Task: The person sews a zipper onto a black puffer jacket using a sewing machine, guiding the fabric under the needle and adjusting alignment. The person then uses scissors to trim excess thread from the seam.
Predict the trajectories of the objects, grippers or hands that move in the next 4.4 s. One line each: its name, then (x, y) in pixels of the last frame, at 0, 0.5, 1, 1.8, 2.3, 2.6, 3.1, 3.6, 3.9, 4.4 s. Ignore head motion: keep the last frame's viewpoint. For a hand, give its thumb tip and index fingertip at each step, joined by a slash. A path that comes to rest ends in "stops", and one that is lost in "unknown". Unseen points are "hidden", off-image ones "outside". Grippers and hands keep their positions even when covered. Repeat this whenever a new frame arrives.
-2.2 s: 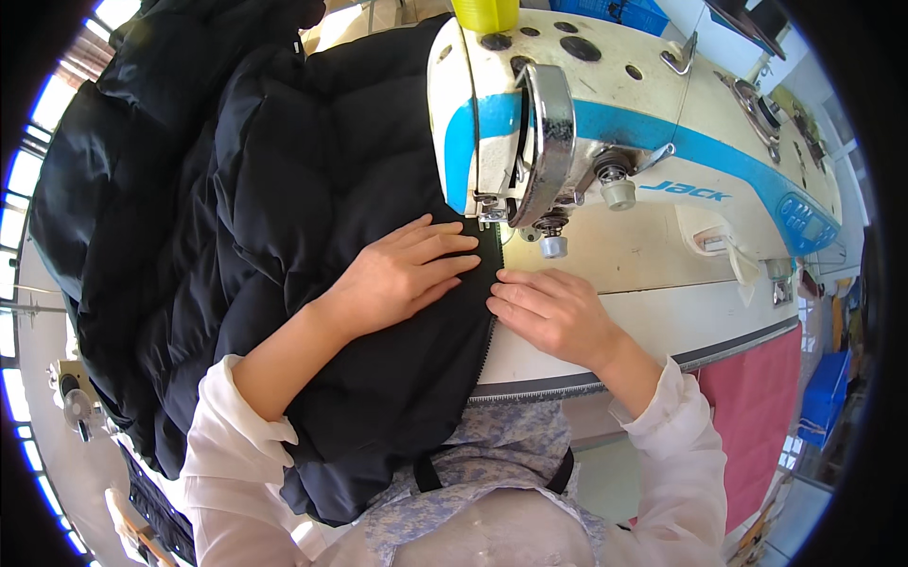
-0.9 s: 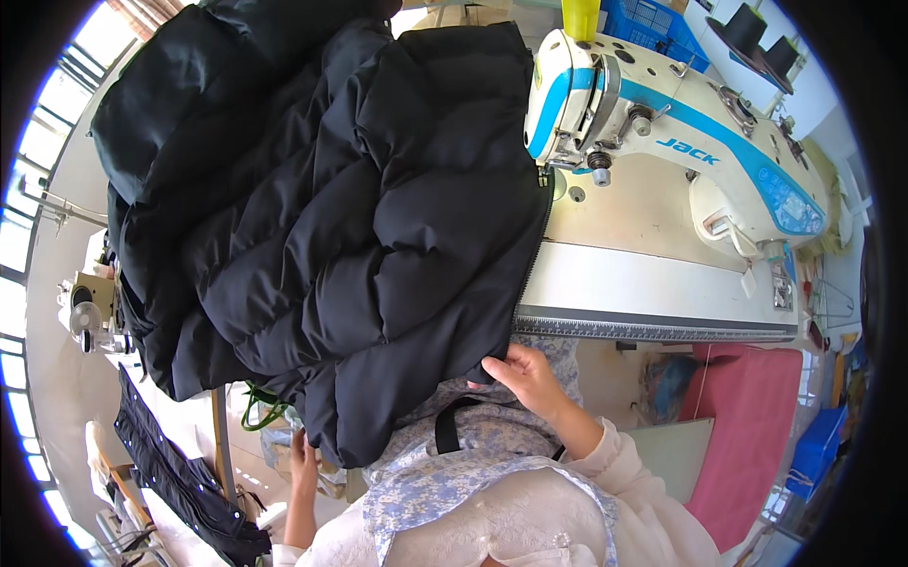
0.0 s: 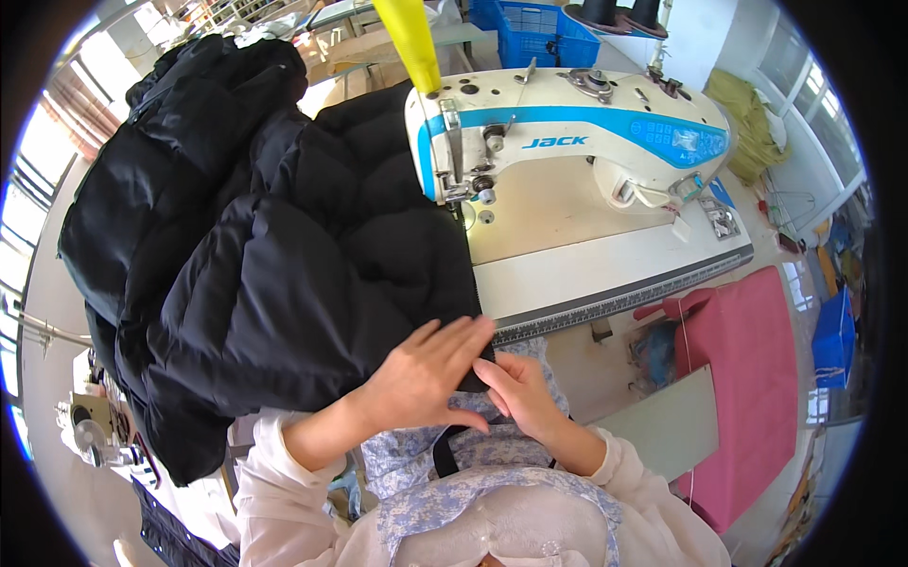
black puffer jacket: (319, 255) (299, 247) (318, 245) (318, 232) (327, 234) (325, 241) (326, 242) (329, 239) (329, 234) (321, 234)
left hand: (472, 400)/(474, 314) (394, 312)/(410, 278) (409, 329)/(419, 304) (407, 267)/(411, 253) (418, 290)/(426, 270) (450, 347)/(454, 305) (445, 286)/(450, 262) (458, 294)/(469, 266) (457, 276)/(463, 252) (448, 263)/(461, 232)
right hand: (466, 367)/(475, 396) (394, 297)/(397, 266) (450, 310)/(456, 292) (455, 251)/(448, 226) (466, 271)/(467, 263) (484, 312)/(480, 304) (486, 315)/(479, 307) (491, 312)/(484, 304) (485, 294)/(480, 287) (479, 303)/(470, 292)

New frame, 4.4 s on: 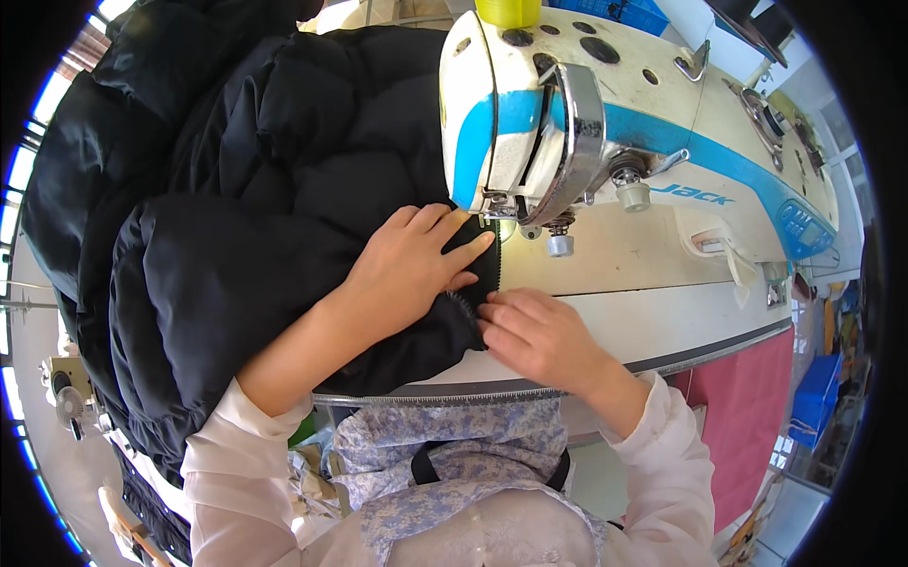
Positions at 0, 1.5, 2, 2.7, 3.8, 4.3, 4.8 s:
black puffer jacket: (291, 220) (293, 236) (291, 232) (287, 227) (283, 232) (286, 234) (274, 229)
left hand: (464, 278)/(490, 239) (479, 336)/(491, 300) (460, 297)/(476, 254) (470, 286)/(473, 237) (454, 266)/(446, 266) (423, 272)/(420, 262) (455, 240)/(438, 239)
right hand: (496, 338)/(488, 325) (506, 366)/(499, 354) (493, 372)/(488, 361) (510, 371)/(507, 366) (376, 371)/(382, 325) (444, 335)/(449, 304) (486, 288)/(497, 256)

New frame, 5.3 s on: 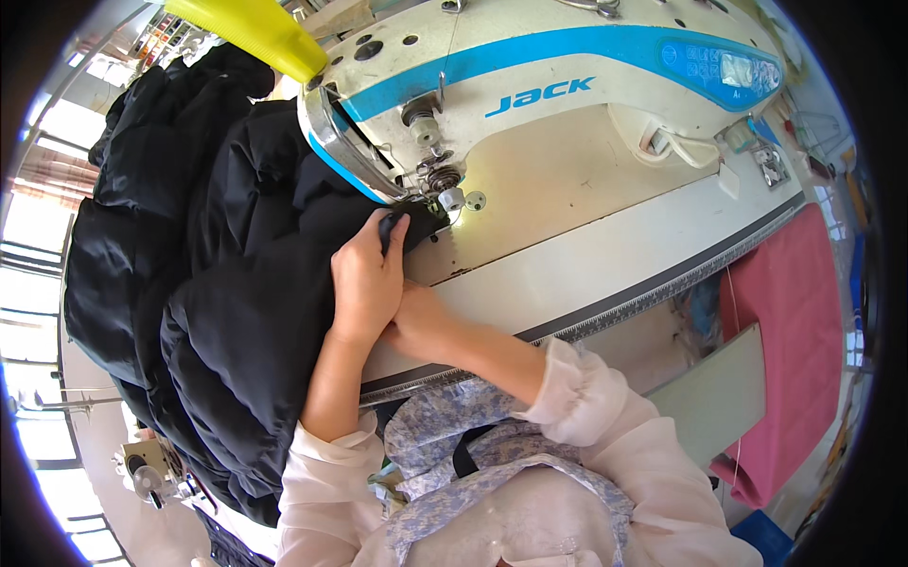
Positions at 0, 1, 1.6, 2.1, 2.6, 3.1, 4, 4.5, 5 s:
left hand: (407, 223)/(396, 222) (432, 283)/(438, 248) (438, 261)/(431, 226) (431, 250)/(430, 218) (426, 239)/(423, 219) (425, 282)/(433, 237) (437, 281)/(437, 256) (435, 272)/(432, 256) (428, 273)/(431, 240)
right hand: (375, 325)/(373, 306) (485, 284)/(472, 276) (489, 295)/(476, 285) (486, 283)/(474, 275) (476, 271)/(460, 262) (487, 276)/(470, 268) (479, 257)/(471, 246) (477, 252)/(468, 240) (486, 265)/(466, 256)

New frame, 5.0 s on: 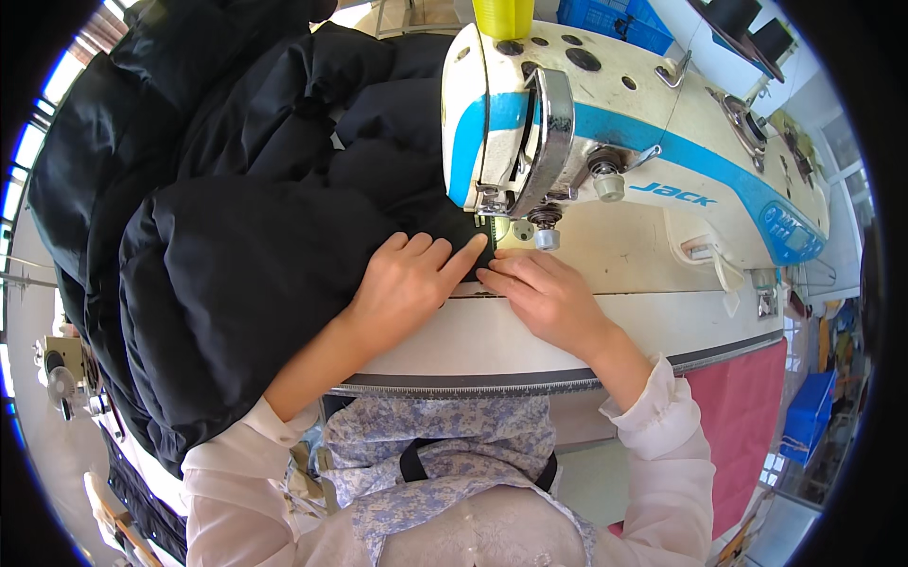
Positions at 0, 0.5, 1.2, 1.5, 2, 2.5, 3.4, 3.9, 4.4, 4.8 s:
black puffer jacket: (277, 201) (278, 201) (275, 196) (279, 200) (274, 202) (271, 221) (176, 254) (189, 236) (216, 207) (212, 262)
left hand: (443, 278)/(462, 248) (436, 288)/(464, 247) (442, 271)/(465, 240) (443, 255)/(463, 227) (451, 235)/(466, 214) (471, 231)/(485, 212) (196, 240)/(212, 230) (160, 291)/(167, 260) (142, 306)/(149, 277) (273, 440)/(293, 434)
right hand: (504, 293)/(491, 277) (505, 294)/(488, 276) (515, 265)/(492, 249) (517, 249)/(496, 233) (520, 244)/(497, 222) (549, 242)/(519, 227) (428, 283)/(404, 251) (418, 285)/(408, 244) (388, 261)/(387, 212) (353, 149)/(401, 116)

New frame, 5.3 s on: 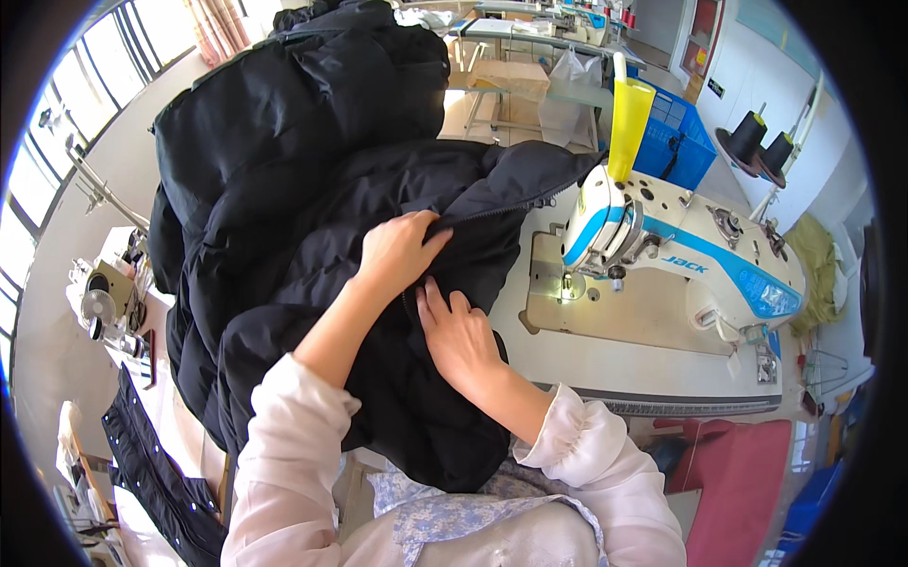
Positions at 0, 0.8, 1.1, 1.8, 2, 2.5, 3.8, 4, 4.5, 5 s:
black puffer jacket: (397, 283) (364, 325) (373, 321) (377, 324) (376, 323) (376, 324) (383, 314) (408, 300) (429, 290) (396, 330)
left hand: (442, 232)/(426, 213) (379, 241)/(409, 251) (436, 359)/(445, 376) (440, 370)/(446, 377) (441, 370)/(447, 377) (449, 369)/(449, 378) (465, 379)/(462, 392) (437, 369)/(441, 376) (435, 363)/(435, 375) (450, 372)/(463, 384)
right hand: (438, 329)/(427, 287) (490, 336)/(508, 338) (502, 324)/(514, 331) (512, 319)/(517, 325) (512, 320)/(517, 326) (503, 324)/(516, 328) (517, 323)/(526, 330) (505, 325)/(514, 326) (712, 365)/(720, 360) (739, 346)/(742, 340)

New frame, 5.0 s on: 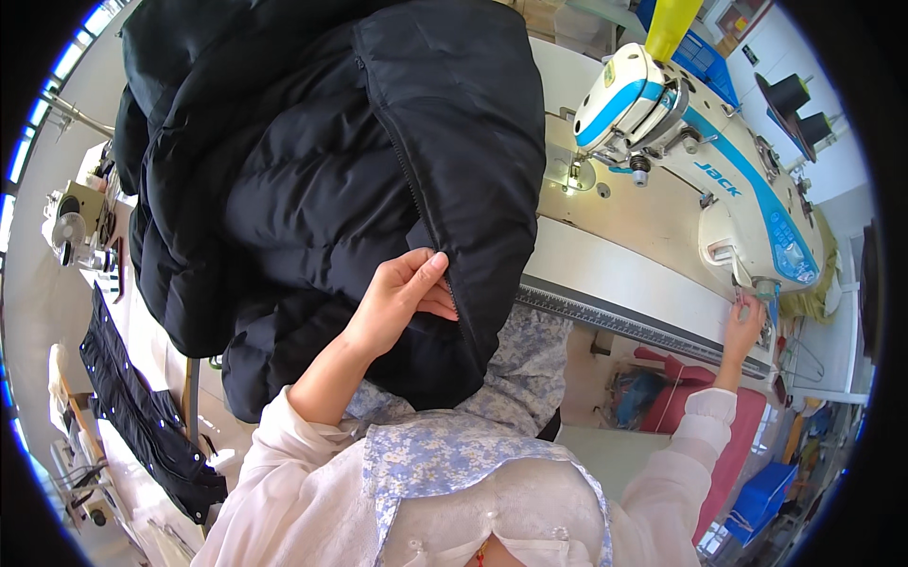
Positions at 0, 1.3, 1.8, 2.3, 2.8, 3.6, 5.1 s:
small thread snips: hidden (523, 300) (517, 300) (521, 299) (517, 299) (519, 270) (517, 272)
left hand: (437, 253)/(451, 269) (465, 283)/(470, 295) (464, 282)/(470, 295) (465, 281)/(470, 296) (466, 282)/(470, 297) (464, 271)/(467, 269) (461, 268)/(469, 275)
right hand: (741, 301)/(745, 296) (517, 310)/(518, 282) (516, 309)/(513, 280) (517, 306)/(517, 278) (517, 307)/(513, 279) (505, 279)/(512, 253) (512, 281)/(511, 253)

